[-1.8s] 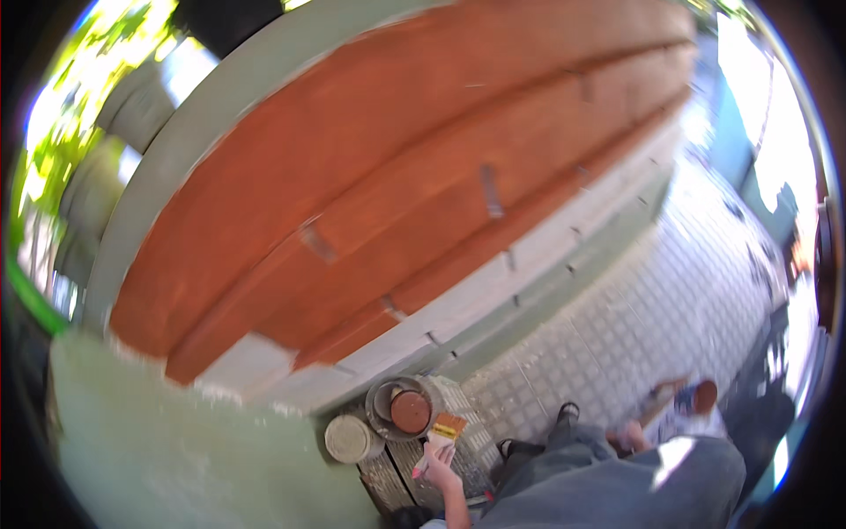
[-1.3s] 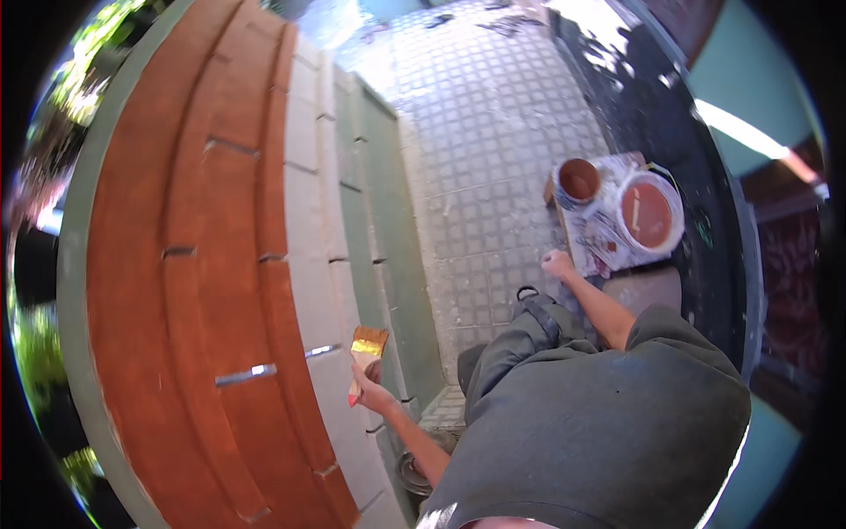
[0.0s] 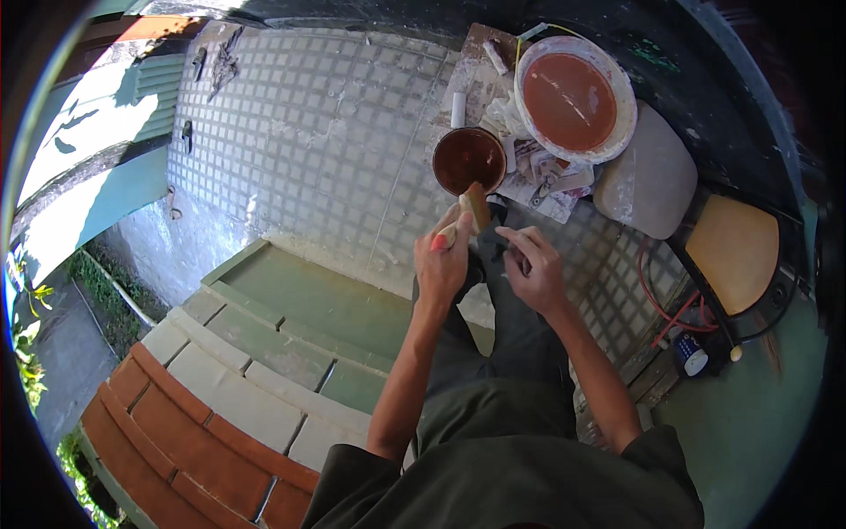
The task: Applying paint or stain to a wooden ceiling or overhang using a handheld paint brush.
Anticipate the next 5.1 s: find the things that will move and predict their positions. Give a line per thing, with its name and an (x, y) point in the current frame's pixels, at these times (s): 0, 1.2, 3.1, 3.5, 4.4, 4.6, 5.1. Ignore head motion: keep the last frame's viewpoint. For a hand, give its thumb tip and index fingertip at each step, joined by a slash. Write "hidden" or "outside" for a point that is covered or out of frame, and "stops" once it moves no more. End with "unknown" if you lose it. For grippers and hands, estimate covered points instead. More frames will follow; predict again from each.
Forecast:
wooden paint brush with red tip: (464, 217) (468, 163) (470, 155) (477, 160) (467, 182) (469, 188) (472, 191)
left hand: (464, 215)/(457, 206) (427, 193)/(433, 189) (438, 193)/(445, 189) (440, 195)/(448, 192) (442, 203)/(457, 200) (444, 203)/(460, 200) (434, 202)/(464, 198)
right hand: (511, 253)/(504, 233) (469, 170)/(466, 154) (468, 155)/(472, 152) (487, 161)/(489, 158) (480, 193)/(480, 177) (477, 205)/(477, 186) (475, 211)/(477, 188)

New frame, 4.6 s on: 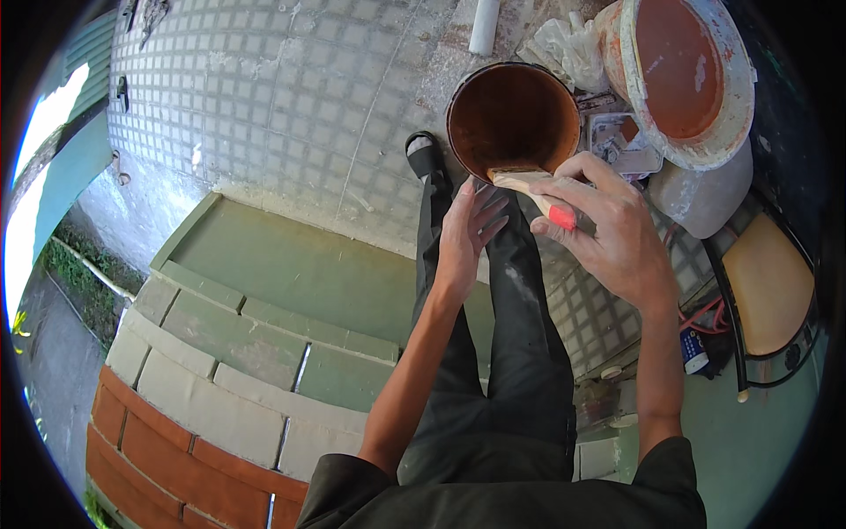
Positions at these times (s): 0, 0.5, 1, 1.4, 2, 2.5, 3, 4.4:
wooden paint brush with red tip: (526, 188) (529, 191) (525, 146) (523, 136) (521, 131) (518, 131) (569, 103) (520, 138)
left hand: (464, 186)/(481, 170) (447, 184)/(491, 170) (442, 181)/(496, 165) (439, 179)/(496, 164) (440, 179)/(498, 161) (438, 184)/(494, 164) (446, 187)/(496, 171) (453, 194)/(497, 162)
right hand: (540, 226)/(543, 185) (532, 232)/(539, 187) (530, 120)/(527, 129) (521, 94)/(520, 110) (515, 80)/(516, 96) (511, 86)/(526, 101) (595, 71)/(584, 81) (511, 79)/(538, 107)

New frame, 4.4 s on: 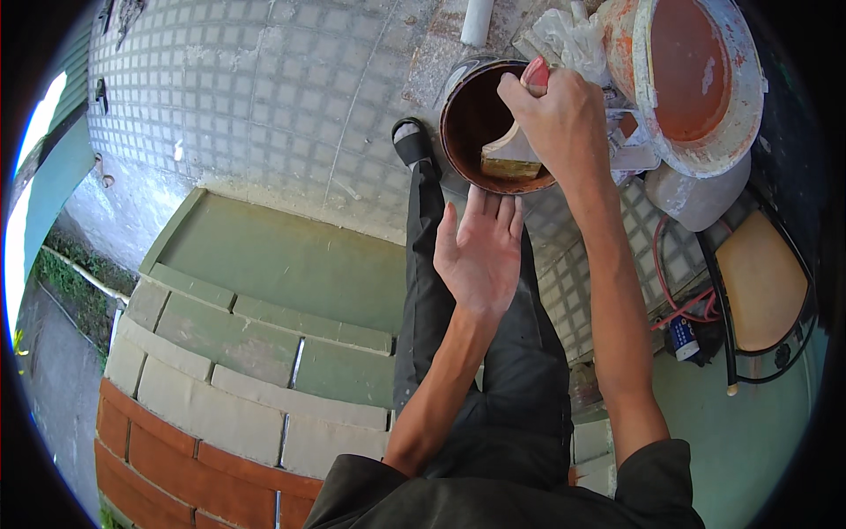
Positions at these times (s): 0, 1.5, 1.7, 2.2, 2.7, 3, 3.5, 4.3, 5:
wooden paint brush with red tip: (516, 140) (532, 133) (528, 132) (545, 128) (556, 132) (545, 144) (533, 134) (640, 205) (644, 492)
left hand: (444, 202)/(489, 164) (449, 195)/(496, 157) (450, 195)/(496, 157) (449, 187)/(497, 157) (455, 185)/(496, 156) (455, 188)/(496, 157) (451, 187)/(498, 154) (462, 252)/(481, 229) (626, 481)/(650, 486)
right hand: (507, 78)/(534, 107) (525, 89)/(538, 120) (519, 88)/(541, 125) (539, 100)/(551, 122) (574, 131)/(565, 126) (561, 119)/(555, 130) (533, 95)/(534, 117) (679, 250)/(673, 225) (623, 509)/(635, 506)

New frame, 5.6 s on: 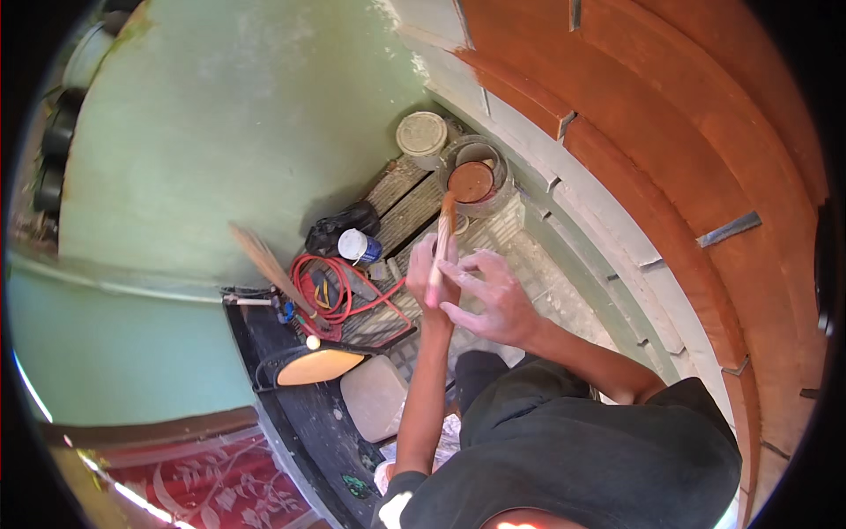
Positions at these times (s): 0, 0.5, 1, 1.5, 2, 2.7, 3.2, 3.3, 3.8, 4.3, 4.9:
wooden paint brush with red tip: (443, 247) (429, 137) (481, 111) (468, 99) (430, 82) (434, 89) (482, 117) (434, 89) (501, 137) (490, 122) (425, 84)
left hand: (451, 242)/(437, 239) (436, 140)/(434, 135) (481, 113)/(480, 105) (471, 105)/(467, 99) (439, 85)/(438, 83) (447, 94)/(446, 92) (481, 118)/(480, 116) (437, 92)/(436, 89) (495, 135)/(492, 128) (488, 125)/(491, 117) (429, 87)/(431, 87)
right hand: (450, 306)/(445, 268) (524, 304)/(525, 294) (499, 309)/(499, 301) (482, 306)/(484, 298) (480, 304)/(482, 298) (474, 308)/(478, 302) stops

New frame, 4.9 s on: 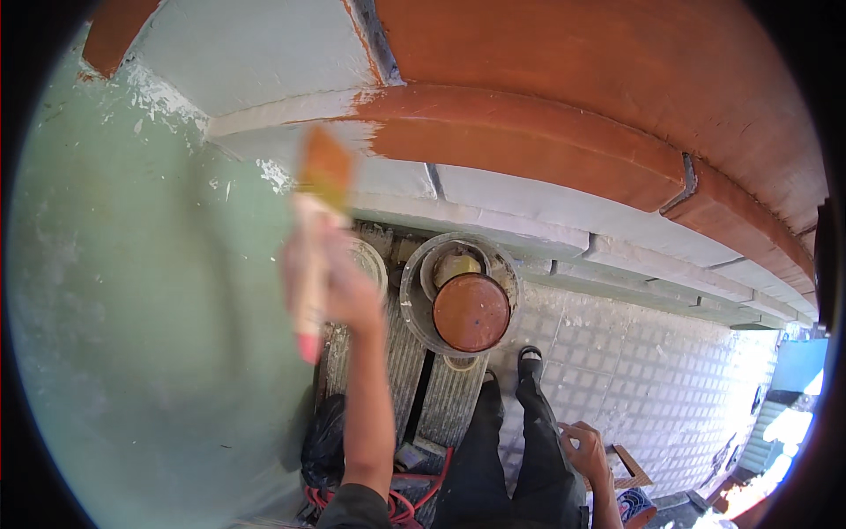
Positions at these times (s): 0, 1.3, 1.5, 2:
wooden paint brush with red tip: (317, 225) (236, 182) (354, 193) (215, 196)
left hand: (331, 227)/(333, 222) (261, 175)/(259, 174) (366, 195)/(353, 184) (223, 189)/(217, 188)

